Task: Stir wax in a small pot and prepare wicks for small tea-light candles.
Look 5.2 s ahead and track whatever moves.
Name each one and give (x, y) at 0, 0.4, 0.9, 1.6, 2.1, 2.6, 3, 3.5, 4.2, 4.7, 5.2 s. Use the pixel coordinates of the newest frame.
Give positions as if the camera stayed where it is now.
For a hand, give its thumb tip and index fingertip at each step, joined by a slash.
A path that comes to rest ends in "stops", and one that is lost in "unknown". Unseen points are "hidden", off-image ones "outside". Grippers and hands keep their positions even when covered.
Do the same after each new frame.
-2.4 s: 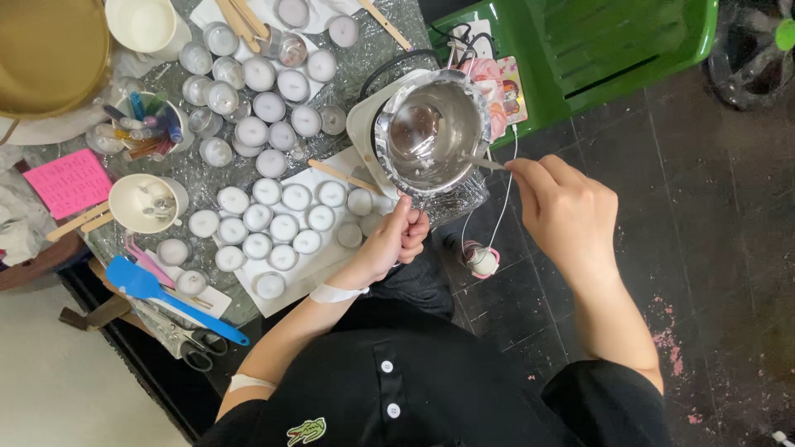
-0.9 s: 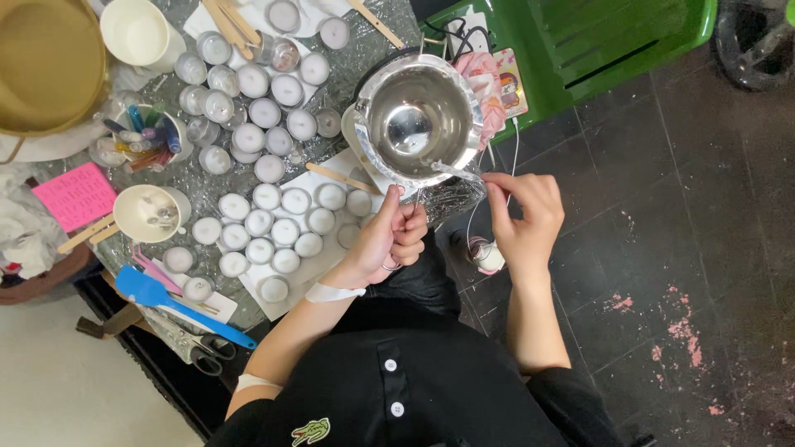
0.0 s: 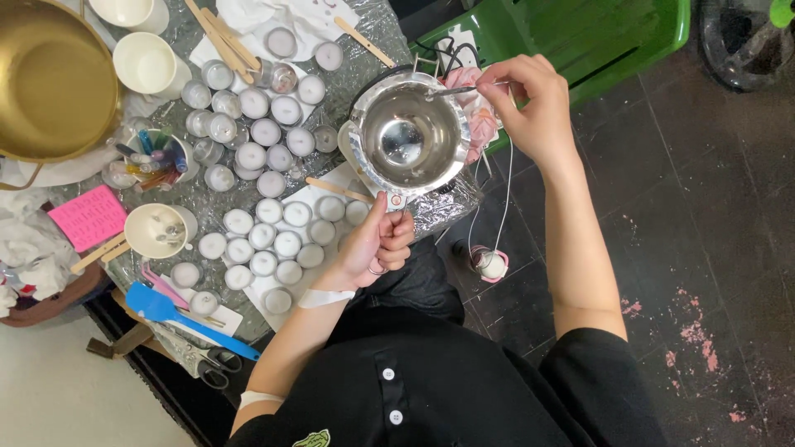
thin metal stirring spoon: (452, 92) (444, 89) (446, 90) (442, 89) (443, 115) (433, 140) (423, 139) (427, 139) (427, 142) (429, 161) (431, 167)
right hand: (482, 86)/(486, 82) (474, 80)/(479, 78) (471, 84)/(472, 80) (474, 85)/(477, 80) (470, 107)/(473, 108) (473, 142)/(475, 138) (459, 146)/(457, 135) (472, 145)/(463, 135) (463, 152)/(458, 140) (454, 174)/(450, 164) (463, 176)/(455, 166)

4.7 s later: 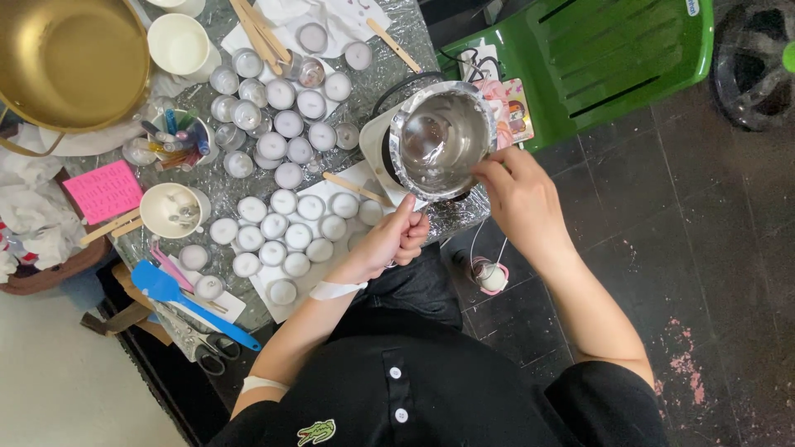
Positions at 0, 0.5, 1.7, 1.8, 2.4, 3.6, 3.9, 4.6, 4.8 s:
thin metal stirring spoon: (457, 165) (459, 170) (454, 164) (456, 170) (454, 159) (451, 164) (481, 124) (482, 111) (469, 117)
right hand: (481, 180)/(478, 169) (490, 181)/(483, 172) (496, 179)/(488, 167) (496, 186)/(487, 174) (490, 173)/(484, 162) (483, 175)/(479, 164) (517, 140)/(515, 135) (509, 116)/(515, 116) (495, 126)/(502, 122)

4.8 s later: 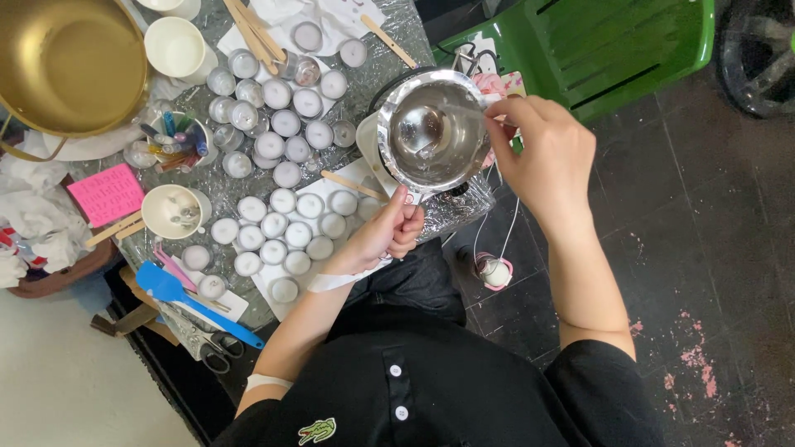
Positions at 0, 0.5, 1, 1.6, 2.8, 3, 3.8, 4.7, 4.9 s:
thin metal stirring spoon: (463, 110) (422, 126) (421, 135) (409, 128) (495, 128) (498, 120) (466, 148) (481, 114) (470, 90)
right hand: (491, 119)/(497, 114) (452, 135)/(450, 129) (444, 142)/(449, 138) (429, 175)/(431, 158) (524, 139)/(526, 135) (526, 127)/(527, 123) (493, 156)/(493, 152) (508, 117)/(503, 111) (507, 102)/(493, 98)

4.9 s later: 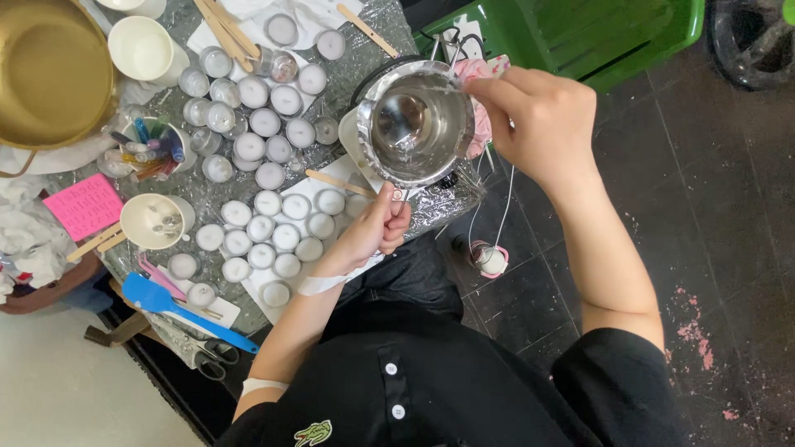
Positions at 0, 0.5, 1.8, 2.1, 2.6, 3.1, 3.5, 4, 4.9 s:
thin metal stirring spoon: (450, 83) (450, 98) (443, 167) (458, 163) (456, 164) (472, 141) (462, 150) (418, 147) (422, 140)
right hand: (489, 94)/(474, 90) (480, 105)/(472, 99) (479, 182)/(475, 179) (488, 170)/(488, 164) (489, 174)/(485, 168) (504, 147)/(506, 145) (496, 158)/(490, 151) (459, 160)/(441, 143) (464, 148)/(448, 137)

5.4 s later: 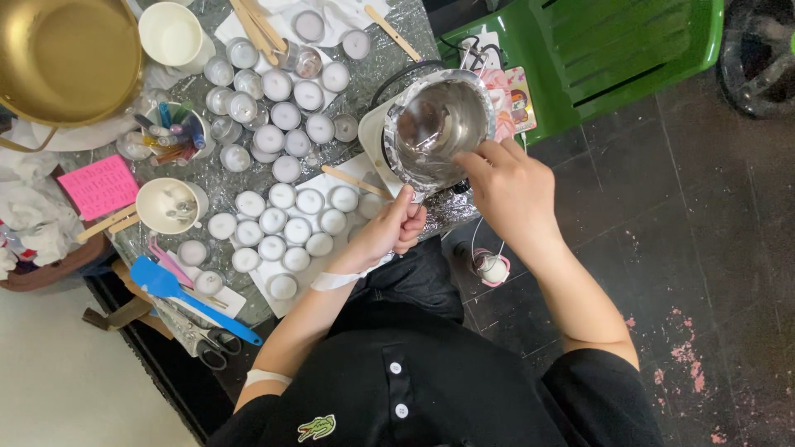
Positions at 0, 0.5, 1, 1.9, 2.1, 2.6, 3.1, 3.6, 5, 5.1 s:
thin metal stirring spoon: (436, 158) (447, 149) (454, 147) (478, 148) (461, 159) (448, 163) (443, 158) (449, 152) (495, 147) (495, 144)
right hand: (473, 169)/(461, 159) (487, 163)/(471, 147) (492, 158)/(479, 146) (516, 177)/(499, 154) (497, 188)/(484, 166) (486, 181)/(472, 167) (478, 175)/(466, 161) (483, 169)/(469, 155) (528, 163)/(527, 156) (526, 156)/(526, 148)

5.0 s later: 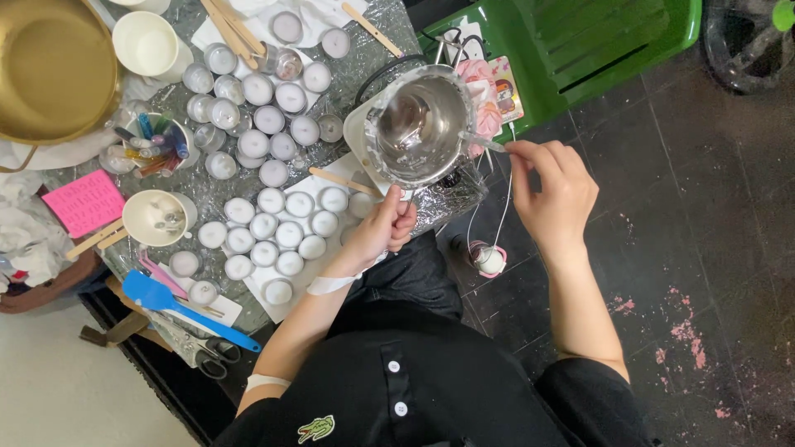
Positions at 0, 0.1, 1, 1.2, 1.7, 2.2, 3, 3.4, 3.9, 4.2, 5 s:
small stainless steel melting pot: (420, 125) (413, 121) (407, 116) (409, 118) (407, 117) (407, 117) (410, 114) (410, 114) (412, 113) (413, 114) (418, 122)
left hand: (395, 186)/(396, 226) (388, 182)/(392, 224) (380, 173)/(383, 219) (380, 175)/(383, 221) (380, 176)/(384, 222) (380, 174)/(382, 221) (381, 173)/(384, 220) (382, 173)/(384, 219) (383, 173)/(385, 219) (383, 173)/(384, 219) (390, 182)/(391, 224)
right hand: (515, 156)/(513, 149) (513, 149)/(513, 141) (497, 140)/(496, 137) (506, 134)/(506, 132) (502, 138)/(500, 134) (494, 142)/(494, 137) (513, 150)/(513, 145) (513, 151)/(511, 145) (515, 148)/(514, 142) (505, 158)/(503, 152) (485, 147)/(486, 143)

